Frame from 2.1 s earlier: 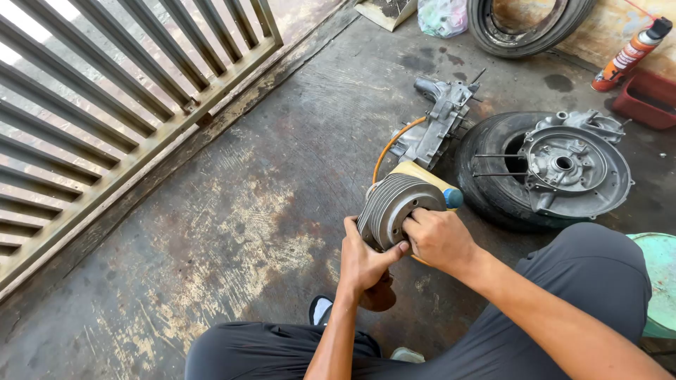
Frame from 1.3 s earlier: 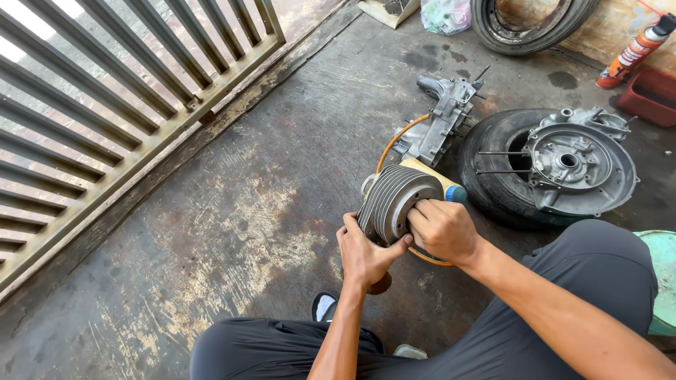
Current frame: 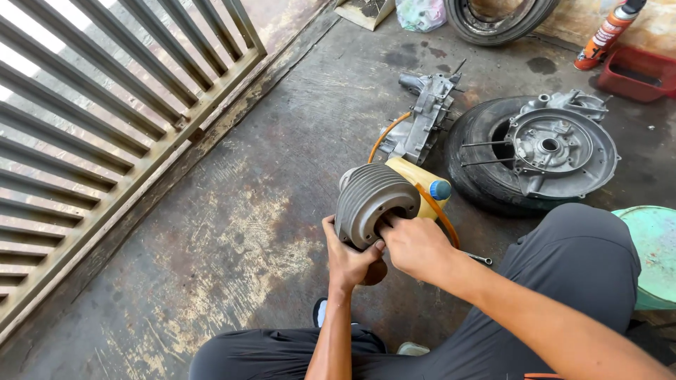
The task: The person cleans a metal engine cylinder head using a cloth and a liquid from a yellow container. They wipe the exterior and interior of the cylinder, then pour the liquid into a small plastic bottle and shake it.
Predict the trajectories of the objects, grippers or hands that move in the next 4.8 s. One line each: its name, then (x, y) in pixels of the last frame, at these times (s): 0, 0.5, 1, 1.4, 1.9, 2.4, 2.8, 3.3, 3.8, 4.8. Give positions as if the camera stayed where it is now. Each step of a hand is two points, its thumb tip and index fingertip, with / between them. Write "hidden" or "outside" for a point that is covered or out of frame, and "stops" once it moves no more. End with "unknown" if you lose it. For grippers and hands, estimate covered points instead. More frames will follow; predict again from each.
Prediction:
finned metal engine cylinder: (376, 205) (377, 205) (358, 205) (363, 204) (376, 201) (365, 204) (372, 200) (371, 208) stops
brown cloth: (374, 272) (372, 275) (367, 270) (375, 276) (369, 279) (380, 281) (370, 275) (388, 268) (383, 266) (379, 278)
left hand: (386, 246)/(345, 218) (387, 246)/(344, 215) (365, 244)/(334, 216) (372, 244)/(341, 214) (379, 250)/(351, 210) (376, 246)/(337, 214) (386, 252)/(345, 214) (378, 248)/(356, 225) (384, 255)/(353, 226) (369, 246)/(355, 225)
right hand: (393, 238)/(395, 247) (400, 239)/(398, 238) (386, 248)/(375, 218) (369, 248)/(369, 220) (387, 242)/(384, 203) (385, 249)/(386, 220) (388, 210)/(390, 215) (364, 211)/(380, 210) (389, 232)/(395, 220) (367, 198)/(386, 204)

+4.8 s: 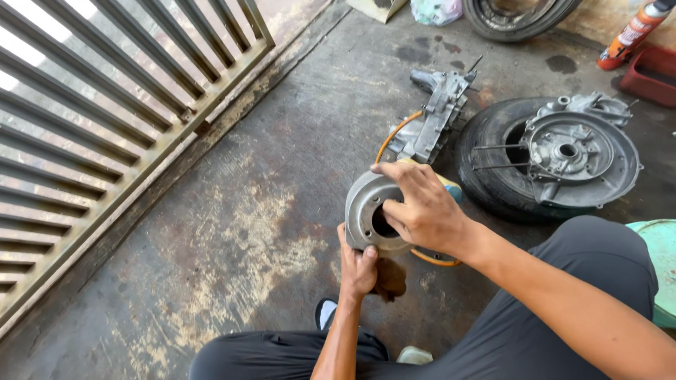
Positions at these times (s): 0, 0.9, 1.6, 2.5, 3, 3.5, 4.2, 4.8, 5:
finned metal engine cylinder: (380, 211) (399, 191) (424, 175) (415, 200) (413, 205) (411, 202) (421, 197) (413, 197) (406, 196)
brown cloth: (387, 281) (380, 275) (363, 225) (346, 249) stops
left hand: (377, 247)/(364, 224) (395, 250)/(372, 215) (365, 221)/(361, 202) (384, 208)/(379, 184) (366, 206)/(381, 194) (394, 217)/(368, 193) (416, 239)/(375, 200) (430, 232)/(366, 191) (425, 232)/(356, 180)
right hand: (377, 200)/(396, 207) (421, 226)/(407, 181) (443, 208)/(434, 175) (449, 247)/(425, 186) (438, 258)/(422, 188) (445, 184)/(422, 174) (471, 170)/(442, 179) (459, 169)/(429, 182) (454, 169)/(424, 179)

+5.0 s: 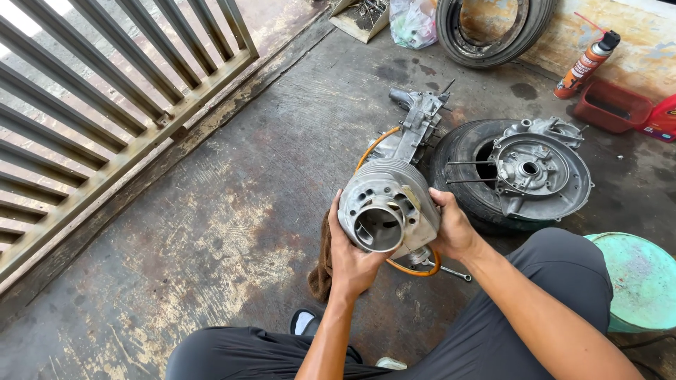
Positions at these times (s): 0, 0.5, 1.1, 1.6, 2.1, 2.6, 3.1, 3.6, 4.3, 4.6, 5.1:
finned metal engine cylinder: (388, 208) (391, 208) (394, 211) (397, 212) (424, 206) (639, 221) (617, 208) (608, 222) (608, 230) stops
left hand: (406, 243)/(340, 191) (408, 246)/(346, 187) (410, 247)/(351, 189) (415, 250)/(352, 186) (438, 253)/(378, 177) (666, 281)/(583, 161) (629, 275)/(593, 158) (618, 277)/(581, 174) (614, 274)/(591, 184) stops
right hand: (433, 183)/(405, 192) (437, 193)/(413, 176) (440, 194)/(418, 174) (443, 194)/(421, 173) (469, 204)/(450, 181) outside (636, 267)/(659, 195) (625, 294)/(667, 208) (653, 292)/(662, 217) (648, 298)/(669, 214) (652, 294)/(663, 216)

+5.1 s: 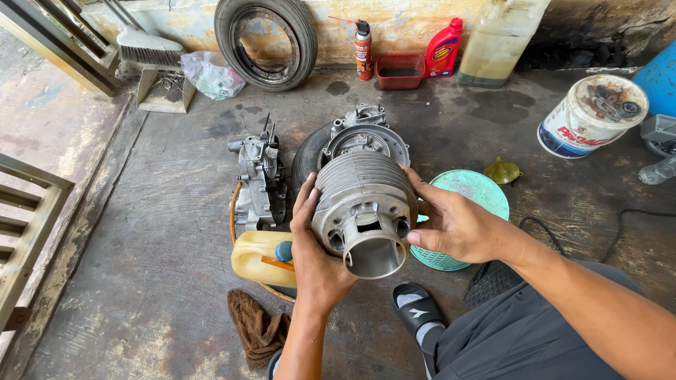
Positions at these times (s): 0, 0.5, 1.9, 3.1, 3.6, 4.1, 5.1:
finned metal engine cylinder: (364, 209) (364, 210) (369, 222) (290, 248) (294, 244) (297, 241) (305, 237)
left hand: (382, 239)/(318, 190) (384, 239)/(318, 187) (347, 245)/(305, 192) (317, 292)/(263, 245) (323, 288)/(275, 262) (326, 288)/(275, 271) (352, 278)/(305, 276)
right hand: (416, 239)/(405, 170) (415, 226)/(405, 169) (385, 243)/(390, 154) (319, 266)/(301, 175) (319, 266)/(304, 171) (323, 262)/(306, 170) (347, 245)/(313, 171)

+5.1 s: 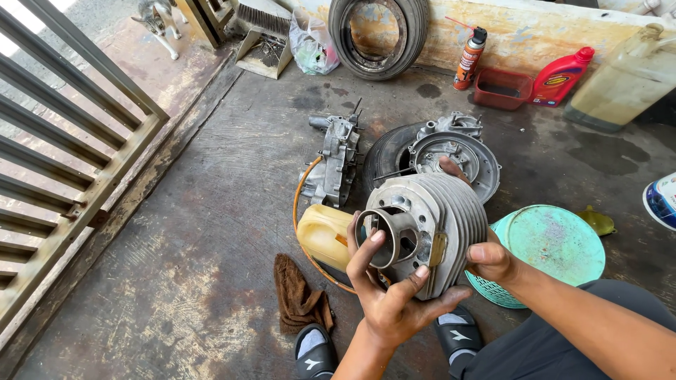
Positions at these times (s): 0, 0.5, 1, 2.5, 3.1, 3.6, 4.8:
finned metal engine cylinder: (425, 232) (426, 235) (427, 235) (412, 246) (403, 241) (404, 239) (419, 247)
left hand: (467, 289)/(425, 272) (470, 291)/(428, 275) (472, 293)/(429, 277) (428, 294)/(354, 224) (425, 286)/(353, 227) (431, 287)/(360, 222) (442, 298)/(374, 223)
right hand: (474, 254)/(440, 168) (488, 253)/(452, 179) (484, 251)/(438, 167) (482, 241)/(416, 175) (468, 234)/(416, 163) (438, 244)/(411, 194) (443, 241)/(436, 210)

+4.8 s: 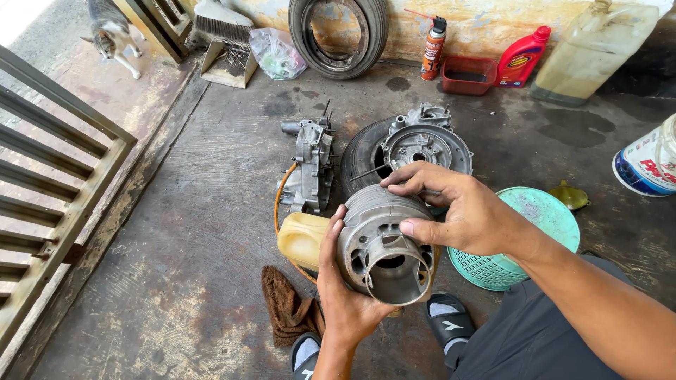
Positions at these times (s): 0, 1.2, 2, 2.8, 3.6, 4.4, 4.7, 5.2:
finned metal engine cylinder: (387, 241) (404, 245) (374, 229) (429, 233) (590, 200) (479, 211) (485, 212) (486, 210)
left hand: (415, 288)/(340, 222) (427, 288)/(363, 225) (399, 269)/(319, 214) (429, 261)/(359, 213) (400, 192)/(390, 189) (365, 215)/(363, 221) (364, 216)/(362, 222) (367, 227)/(363, 221)
right hand: (409, 232)/(400, 203) (406, 238)/(422, 212) (482, 164)/(460, 118) (460, 215)/(443, 190) (640, 189)/(636, 169) (508, 194)/(507, 181) (514, 195)/(515, 182) (512, 196)/(515, 183)

